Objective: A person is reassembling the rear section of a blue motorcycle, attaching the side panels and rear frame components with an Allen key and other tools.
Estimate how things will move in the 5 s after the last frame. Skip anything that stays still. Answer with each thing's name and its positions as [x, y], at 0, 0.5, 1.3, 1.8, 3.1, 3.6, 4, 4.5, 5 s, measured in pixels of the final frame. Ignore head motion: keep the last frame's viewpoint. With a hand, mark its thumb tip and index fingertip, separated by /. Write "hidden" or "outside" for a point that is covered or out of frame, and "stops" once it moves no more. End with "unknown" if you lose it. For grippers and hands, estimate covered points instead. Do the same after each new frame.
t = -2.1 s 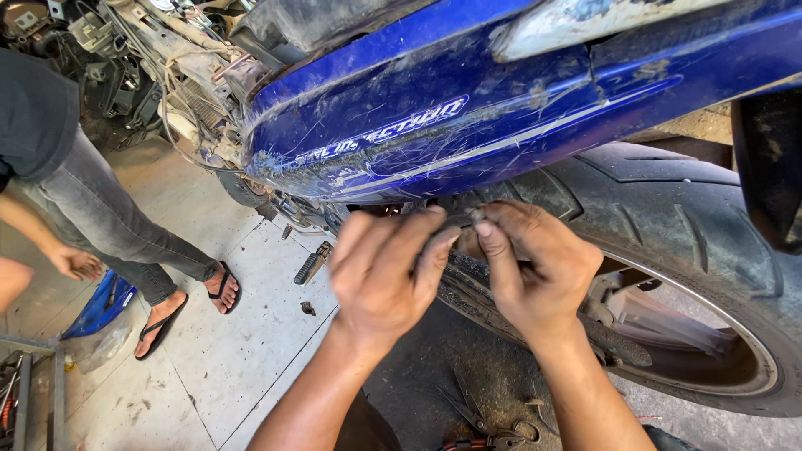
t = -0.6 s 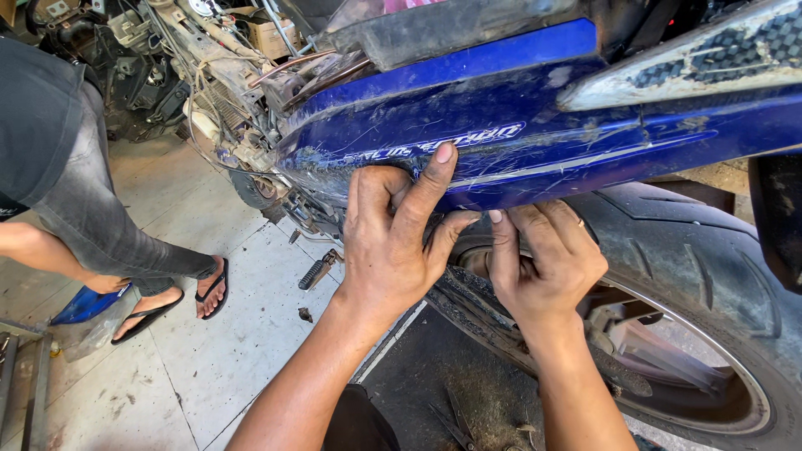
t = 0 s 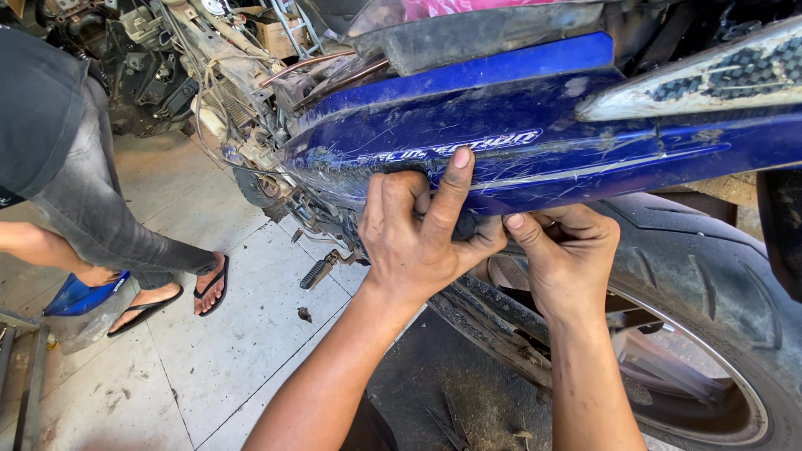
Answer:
left hand: [505, 217]/[464, 165] [501, 219]/[458, 169] [503, 224]/[452, 148] [509, 231]/[447, 153] [500, 231]/[454, 149] [472, 225]/[455, 176] [470, 226]/[451, 171] [472, 227]/[452, 173] [469, 233]/[446, 179]
right hand: [510, 222]/[520, 224] [513, 228]/[515, 226] [516, 226]/[519, 243] [515, 224]/[526, 226] [518, 212]/[527, 225] [504, 229]/[516, 235] [518, 228]/[528, 233] [523, 231]/[528, 235] [524, 252]/[527, 248]

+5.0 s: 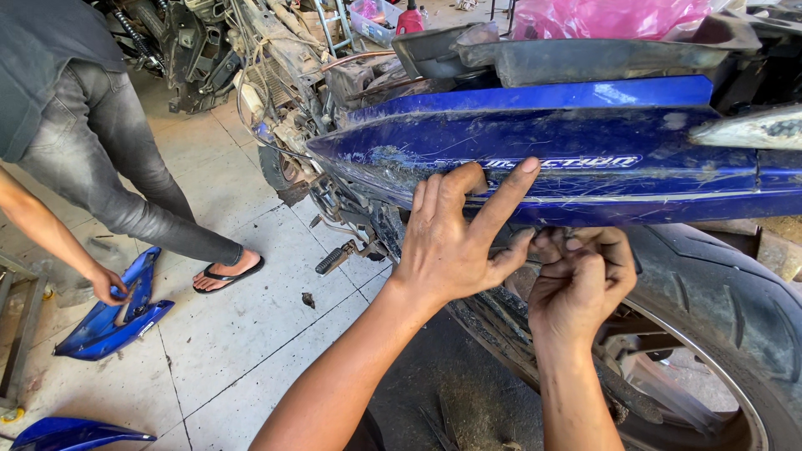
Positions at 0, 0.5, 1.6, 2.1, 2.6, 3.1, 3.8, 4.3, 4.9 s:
small metal clip nut: hidden [470, 275] [422, 255] [421, 249] [426, 242] [416, 233] [434, 224] [423, 213] [419, 212]
left hand: [525, 231]/[524, 175] [459, 287]/[462, 273] [411, 257]/[416, 252] [411, 248]/[414, 238] [411, 244]/[416, 233] [412, 239]/[416, 233] [419, 210]/[396, 207] stops
right hand: [570, 257]/[576, 253] [480, 290]/[486, 277] [422, 267]/[427, 255] [426, 260]/[429, 252] [438, 251]/[439, 243] [423, 241]/[426, 236] [436, 232]/[439, 224] [424, 220]/[426, 215] [423, 217]/[423, 214]

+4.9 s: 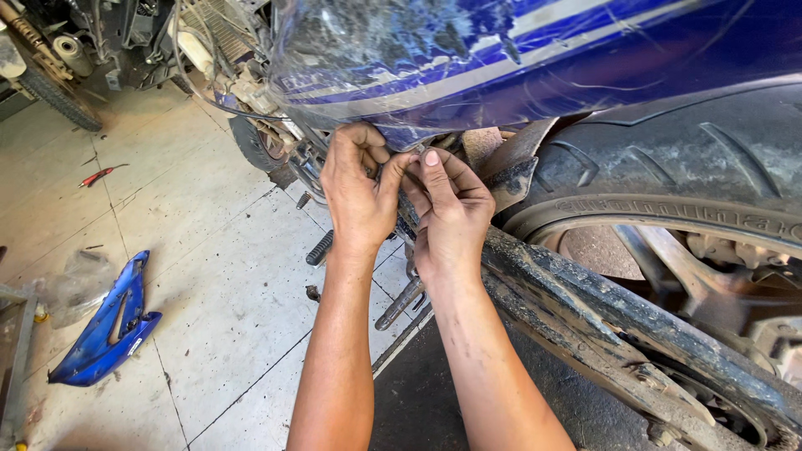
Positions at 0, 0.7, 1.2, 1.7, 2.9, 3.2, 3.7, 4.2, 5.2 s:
left hand: [413, 156]/[378, 148] [410, 158]/[378, 147] [406, 162]/[379, 146] [405, 166]/[378, 148] [399, 164]/[378, 150] [404, 164]/[374, 150] [410, 166]/[375, 155] [406, 169]/[377, 155] [395, 170]/[373, 150]
right hand: [427, 158]/[426, 156] [428, 147]/[422, 156] [422, 152]/[423, 151] [422, 154]/[414, 162] [427, 153]/[427, 165] [424, 154]/[429, 165] [423, 165]/[424, 170] [437, 157]/[428, 180] [435, 157]/[422, 175]

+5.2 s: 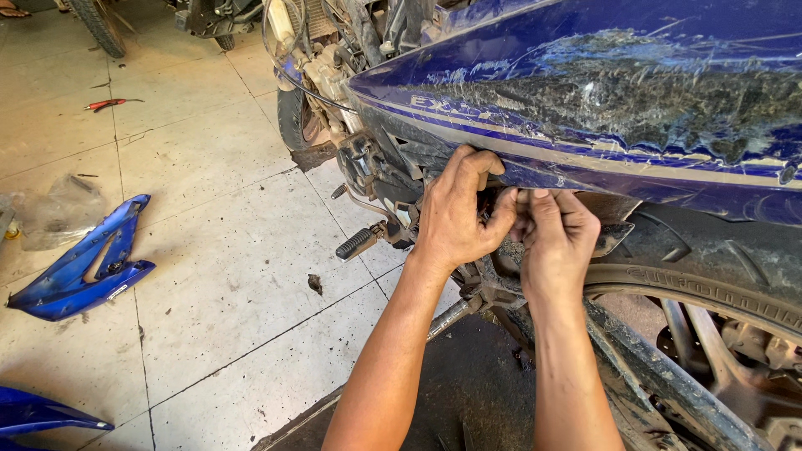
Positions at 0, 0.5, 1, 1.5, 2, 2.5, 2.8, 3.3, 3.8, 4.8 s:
left hand: [510, 195]/[501, 173] [510, 195]/[502, 172] [509, 200]/[503, 175] [518, 192]/[489, 166] [479, 191]/[495, 198] [475, 171]/[504, 204] [474, 166]/[501, 202] [477, 172]/[516, 198] [478, 170]/[509, 195] [481, 171]/[518, 197]
right hand: [541, 192]/[521, 205] [543, 196]/[533, 205] [536, 199]/[535, 200] [539, 188]/[548, 193] [546, 200]/[544, 206] [545, 199]/[539, 206] [544, 192]/[529, 203] [543, 188]/[531, 203] [548, 198]/[546, 203] [535, 195]/[536, 198]

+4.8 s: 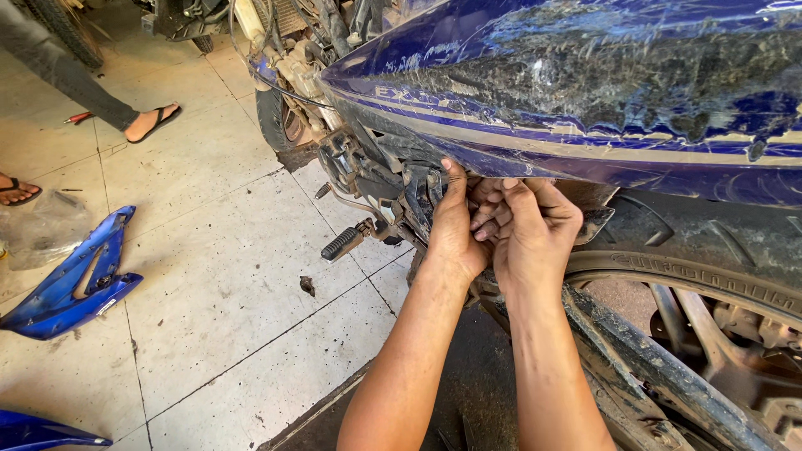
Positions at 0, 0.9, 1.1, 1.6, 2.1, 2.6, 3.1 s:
left hand: [448, 163]/[488, 188] [448, 164]/[489, 192] [447, 161]/[488, 189] [449, 164]/[486, 191] [457, 178]/[493, 195] [503, 225]/[532, 203] [584, 276]/[585, 258]
right hand: [499, 186]/[501, 189] [502, 185]/[505, 188] [509, 181]/[516, 187] [507, 182]/[524, 191] [490, 209]/[511, 201] [531, 264]/[533, 243] [593, 268]/[595, 249]

